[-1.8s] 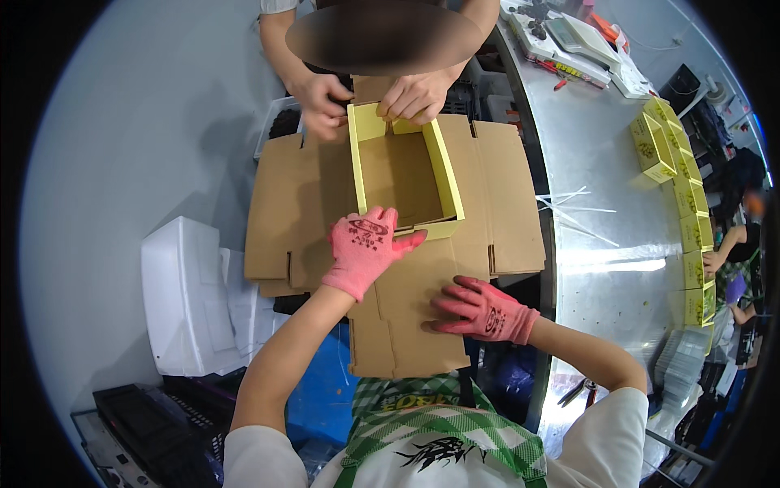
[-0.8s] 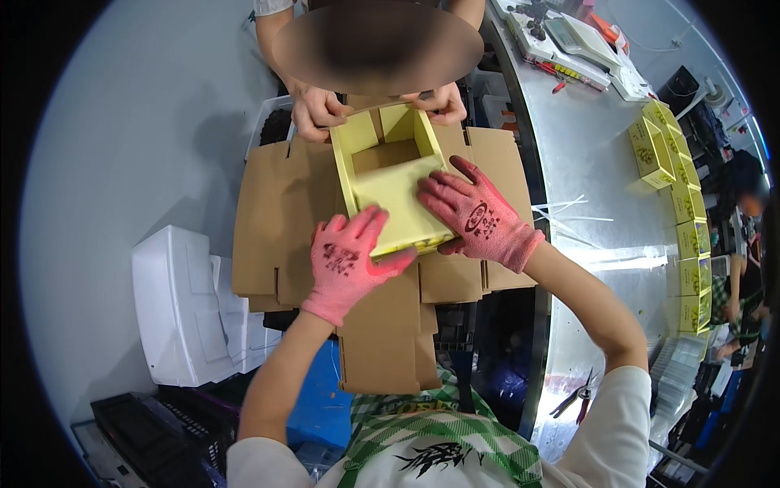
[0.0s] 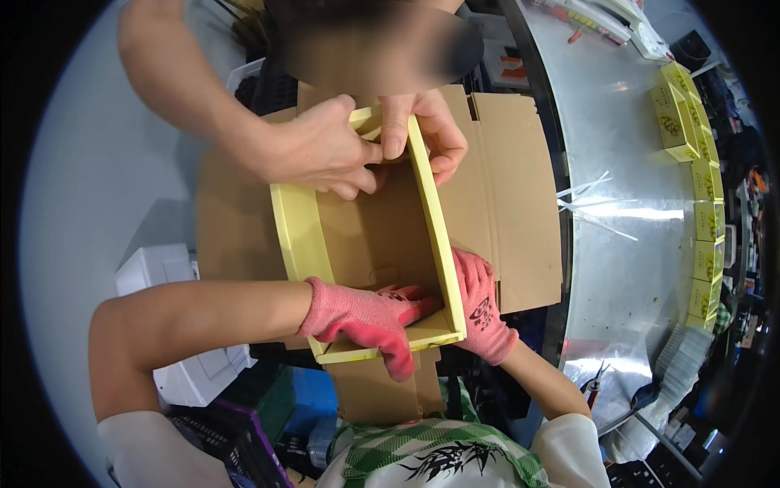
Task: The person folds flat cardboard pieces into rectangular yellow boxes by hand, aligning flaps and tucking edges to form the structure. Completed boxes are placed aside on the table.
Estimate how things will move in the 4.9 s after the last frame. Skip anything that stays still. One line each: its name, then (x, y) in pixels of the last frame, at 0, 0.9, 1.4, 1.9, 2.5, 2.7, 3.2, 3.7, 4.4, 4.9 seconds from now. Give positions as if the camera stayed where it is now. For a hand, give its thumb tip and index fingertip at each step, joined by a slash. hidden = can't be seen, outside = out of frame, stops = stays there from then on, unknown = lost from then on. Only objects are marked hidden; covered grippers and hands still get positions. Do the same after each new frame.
yellow cardboard box: (369, 238) (370, 228) (381, 240) (395, 221) (374, 224) (375, 212) (663, 113) stops
yellow cardboard box: (380, 244) (380, 244) (380, 244) (380, 244) (380, 244) (380, 244) (380, 244) (354, 214) (357, 227) (363, 216)
left hand: (404, 373)/(440, 310) (406, 348)/(419, 315) (300, 290)/(320, 249) (311, 265)/(331, 234) (232, 262)/(245, 227) (294, 223)/(316, 202) (230, 270)/(202, 267) (212, 275)/(191, 277) (293, 291)/(282, 278) (290, 280)/(253, 266)
right hand: (430, 303)/(444, 241) (462, 344)/(436, 274) (401, 365)/(374, 325) (392, 346)/(355, 324) (567, 196)/(563, 158) (463, 187)/(450, 163) (543, 244)/(568, 232) (526, 259)/(552, 245) (498, 266)/(525, 217) (448, 263)/(495, 229)

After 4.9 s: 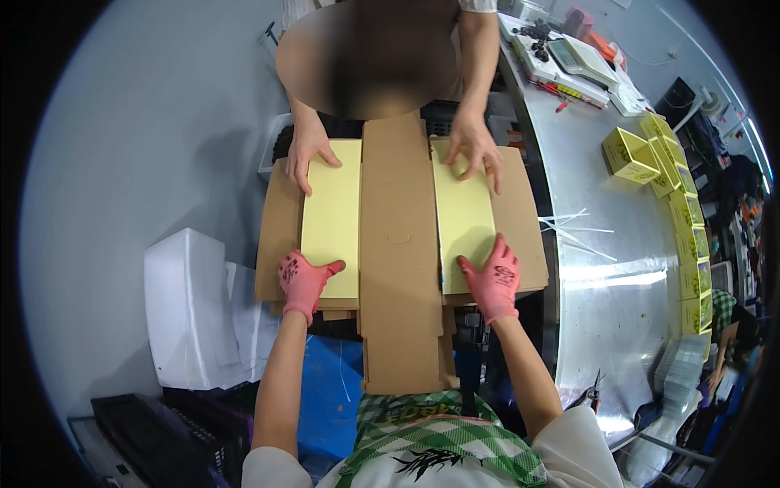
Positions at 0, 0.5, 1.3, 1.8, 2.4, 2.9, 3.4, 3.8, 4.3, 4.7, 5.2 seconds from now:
yellow cardboard box: (400, 232) (412, 224) (401, 189) (407, 185) (405, 181) (409, 205) (406, 226) (403, 219) (412, 212) (396, 206) (406, 227)
left hand: (338, 268)/(305, 255) (374, 305)/(392, 258) (401, 250)/(389, 217) (401, 260)/(389, 232) (381, 223)/(376, 188) (393, 289)/(391, 255) (423, 320)/(447, 286) (410, 306)/(444, 286) (433, 290)/(447, 274) (385, 299)/(378, 256) (360, 271)/(361, 233)
right hand: (465, 261)/(498, 236) (470, 249)/(453, 215) (429, 241)/(425, 213) (451, 332)/(431, 320) (433, 213)/(447, 175) (448, 271)/(438, 255) (438, 288)/(455, 238) (428, 281)/(446, 224) (440, 289)/(455, 227) (407, 296)/(400, 245) (414, 312)/(388, 295)

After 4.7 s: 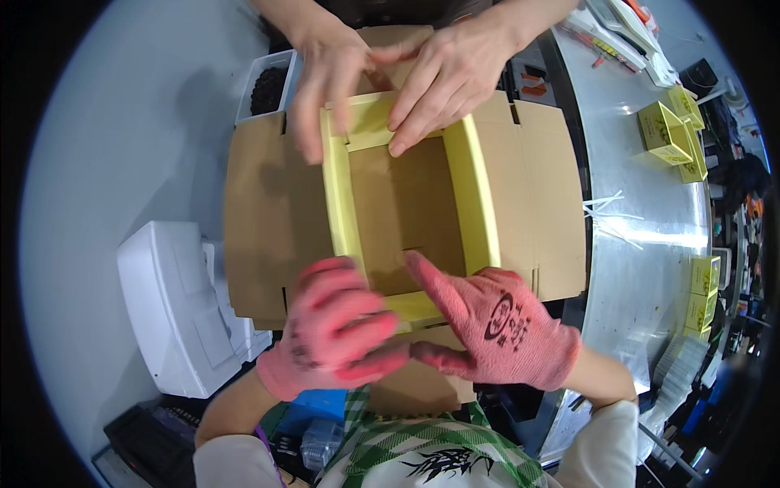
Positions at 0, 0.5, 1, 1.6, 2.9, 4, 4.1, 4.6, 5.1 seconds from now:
yellow cardboard box: (408, 210) (447, 235) (465, 229) (419, 193) (672, 180) stops
yellow cardboard box: (408, 222) (408, 222) (408, 222) (408, 222) (409, 218) (401, 186) (404, 189) (413, 178) (410, 169)
left hand: (398, 354)/(385, 297) (359, 304)/(354, 231) (367, 297)/(374, 270) (296, 224)/(308, 199) (254, 252)/(223, 241) (408, 306)/(385, 247) (379, 344)/(375, 285) (392, 285)/(380, 257) (417, 290)/(388, 273)
right hand: (427, 345)/(416, 269) (433, 351)/(394, 307) (428, 334)/(406, 307) (412, 320)/(403, 276) (525, 256)/(541, 241) (473, 274)/(460, 227) (504, 288)/(476, 251) (481, 293)/(495, 270) (492, 317)/(479, 290)

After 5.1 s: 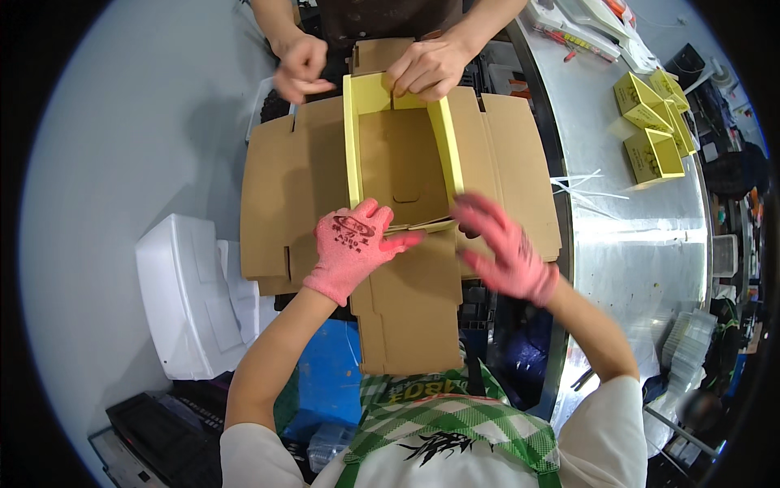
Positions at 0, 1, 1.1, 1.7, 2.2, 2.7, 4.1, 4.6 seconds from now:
yellow cardboard box: (400, 159) (406, 150) (406, 148) (403, 143) (406, 165) (403, 155) (431, 164) (414, 146)
left hand: (402, 246)/(377, 230) (378, 194)/(364, 155) (376, 197)/(374, 163) (434, 239)/(428, 182) (427, 258)/(453, 229) (422, 251)/(461, 229) (386, 213)/(383, 196) (319, 208)/(307, 168)
right hand: (464, 259)/(445, 226) (451, 219)/(443, 155) (456, 219)/(440, 157) (461, 226)/(447, 205) (438, 233)/(460, 174) (439, 230)/(459, 169) (439, 246)/(401, 240) (567, 159)/(558, 142)

